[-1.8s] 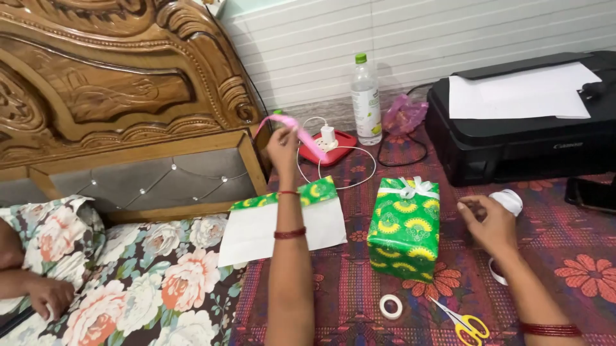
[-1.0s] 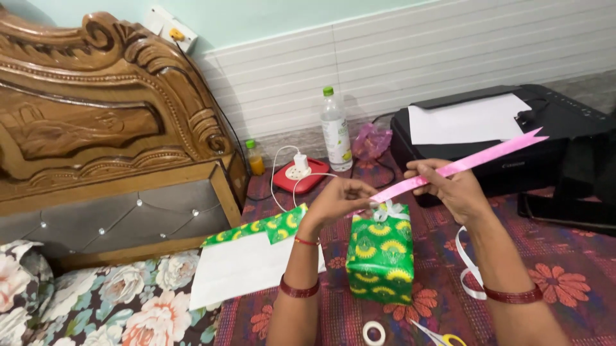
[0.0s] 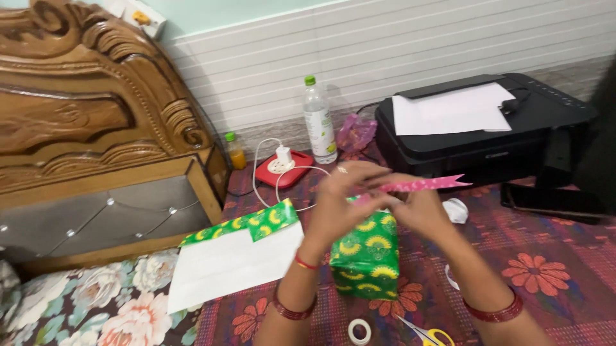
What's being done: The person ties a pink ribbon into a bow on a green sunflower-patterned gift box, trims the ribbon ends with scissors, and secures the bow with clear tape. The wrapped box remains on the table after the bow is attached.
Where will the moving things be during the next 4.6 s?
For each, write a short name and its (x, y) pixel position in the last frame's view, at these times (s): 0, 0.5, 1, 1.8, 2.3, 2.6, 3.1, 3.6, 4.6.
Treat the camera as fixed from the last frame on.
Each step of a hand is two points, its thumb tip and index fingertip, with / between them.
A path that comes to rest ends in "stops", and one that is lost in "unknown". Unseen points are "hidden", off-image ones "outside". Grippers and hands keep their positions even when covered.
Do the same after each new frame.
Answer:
pink ribbon: (409, 186) (393, 192) (376, 199) (388, 190) (384, 200) (407, 190) (412, 174) (384, 184) (371, 188)
left hand: (392, 198)/(383, 170) (413, 202)/(397, 175) (393, 197)/(391, 179) (384, 192)/(384, 182) (368, 219)/(371, 215) (363, 226)/(367, 220) (364, 216)/(367, 213) (370, 195)/(364, 204) (368, 180)/(372, 200)
right hand: (383, 200)/(377, 187) (368, 212)/(372, 202) (364, 215)/(366, 201) (398, 186)/(396, 176) (440, 149)/(442, 143) (461, 141)/(463, 136) (475, 140)/(476, 136) (416, 163)/(415, 152) (377, 198)/(376, 196)

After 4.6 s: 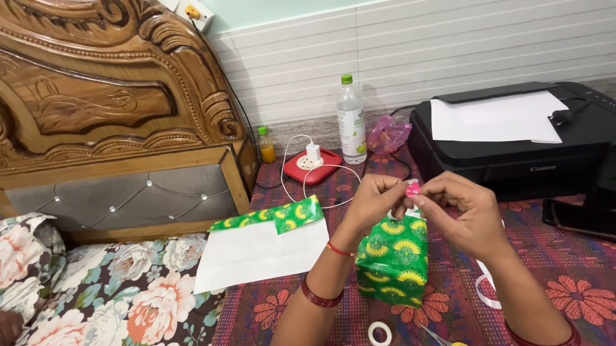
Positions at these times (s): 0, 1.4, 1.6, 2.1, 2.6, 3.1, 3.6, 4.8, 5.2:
pink ribbon: (412, 189) (422, 185) (409, 217) (394, 227) (395, 226) (428, 189) (426, 187) (425, 208) (420, 214)
left hand: (409, 181)/(411, 202) (417, 188)/(417, 180) (402, 179)/(402, 174) (333, 153)/(332, 165) (468, 293)/(490, 271) (420, 199)/(418, 165) (405, 207)/(423, 200) (424, 188)/(422, 177) (416, 183)/(417, 171)
right hand: (419, 200)/(418, 198) (425, 188)/(428, 183) (424, 193)/(426, 189) (427, 194)/(421, 192) (432, 188)/(427, 185) (444, 181)/(440, 178) (488, 152)/(516, 138) (433, 186)/(434, 172) (426, 186)/(426, 171)

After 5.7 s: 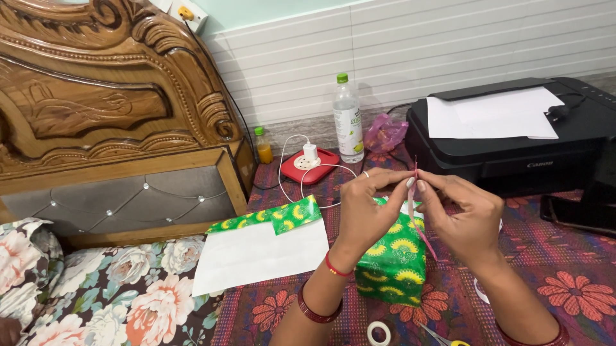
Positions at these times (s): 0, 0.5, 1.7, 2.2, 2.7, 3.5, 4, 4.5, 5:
pink ribbon: (412, 211) (411, 212) (413, 213) (411, 214) (430, 224) (429, 178) (440, 175) (431, 175) (418, 176)
left hand: (407, 180)/(411, 168) (408, 180)/(411, 169) (410, 183)/(412, 171) (414, 184)/(411, 175) (409, 183)/(407, 180) (399, 174)/(405, 184) (411, 197)/(416, 189) (404, 192)/(412, 183) (414, 185)/(411, 176)
right hand: (421, 181)/(420, 167) (422, 181)/(421, 167) (423, 183)/(420, 169) (423, 185)/(420, 172) (416, 193)/(421, 170) (432, 188)/(430, 184) (435, 185)/(440, 181) (430, 186)/(434, 179) (427, 186)/(427, 174)

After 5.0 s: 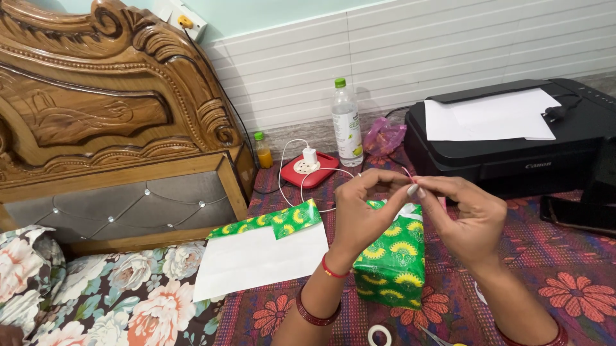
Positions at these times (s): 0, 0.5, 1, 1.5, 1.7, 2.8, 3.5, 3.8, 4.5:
pink ribbon: (414, 180) (413, 221) (411, 226) (408, 226) (405, 228) (419, 198) (416, 176) (414, 176) (413, 223)
left hand: (410, 188)/(407, 179) (408, 185)/(409, 178) (406, 187)/(409, 178) (405, 186)/(407, 179) (406, 186)/(405, 180) (389, 178)/(383, 177) (393, 175)/(390, 168) (396, 184)/(407, 170) (412, 195)/(415, 178)
right hand: (423, 189)/(423, 178) (423, 190)/(419, 178) (422, 191)/(419, 179) (419, 193)/(417, 181) (417, 195)/(415, 183) (452, 174)/(455, 170) (434, 182)/(433, 163) (426, 185)/(432, 163) (424, 185)/(448, 156)

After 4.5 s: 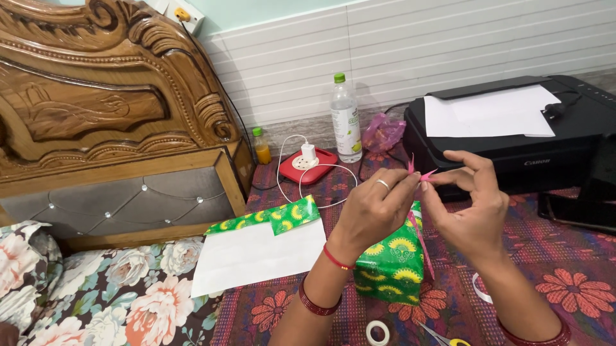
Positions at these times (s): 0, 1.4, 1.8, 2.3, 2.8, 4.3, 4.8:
pink ribbon: (414, 219) (409, 208) (412, 213) (414, 216) (418, 222) (422, 213) (423, 207)
left hand: (413, 191)/(416, 174) (384, 164)/(389, 160) (391, 167)/(396, 164) (405, 173)/(407, 170) (401, 173)/(402, 168) (393, 170)/(398, 168) (388, 171)/(395, 169)
right hand: (425, 182)/(450, 152) (414, 195)/(408, 186) (413, 194)/(411, 173) (409, 191)/(414, 174) (406, 196)/(402, 187) (408, 221)/(391, 197) (438, 196)/(404, 192)

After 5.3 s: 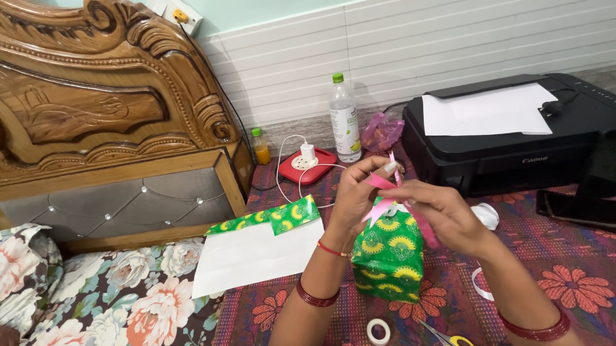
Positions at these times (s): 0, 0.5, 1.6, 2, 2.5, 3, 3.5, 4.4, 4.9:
pink ribbon: (412, 210) (422, 226) (504, 327) (499, 335) (496, 342) outside outside outside outside
left hand: (389, 168)/(398, 168) (418, 182)/(419, 176) outside outside outside outside outside outside outside
right hand: (413, 205)/(387, 190) (444, 216)/(427, 204) outside outside outside outside outside outside outside

